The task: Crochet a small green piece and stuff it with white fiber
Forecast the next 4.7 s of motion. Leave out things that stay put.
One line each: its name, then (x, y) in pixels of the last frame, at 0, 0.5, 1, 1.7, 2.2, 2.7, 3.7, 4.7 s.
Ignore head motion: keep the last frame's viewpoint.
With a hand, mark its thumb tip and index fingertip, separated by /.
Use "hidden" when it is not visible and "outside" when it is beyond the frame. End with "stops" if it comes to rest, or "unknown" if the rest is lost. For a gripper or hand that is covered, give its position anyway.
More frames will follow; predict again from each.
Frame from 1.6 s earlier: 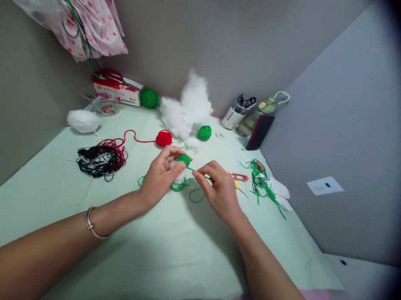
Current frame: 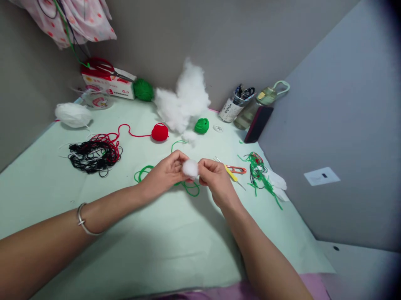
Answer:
small green crochet piece with white stuffing: (190, 169) (186, 167) (195, 160) (185, 165) (192, 165) (184, 169) stops
left hand: (200, 173)/(190, 166) (190, 172)/(182, 167) (193, 171)/(192, 160) (190, 170)/(179, 165) (186, 159)/(187, 157) (186, 167)/(181, 160) (189, 164)/(184, 159) (195, 168)/(184, 162)
right hand: (192, 169)/(200, 177) (187, 171)/(189, 182) (197, 162)/(199, 171) (183, 172)/(189, 184) (188, 166)/(195, 174) (187, 165)/(193, 180) (182, 168)/(193, 179) (189, 167)/(196, 177)

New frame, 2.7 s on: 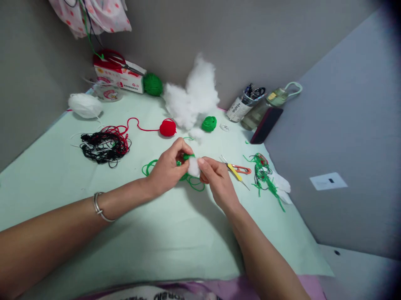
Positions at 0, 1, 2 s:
left hand: (195, 163)/(190, 156) (198, 159)/(193, 154) (205, 164)/(194, 158)

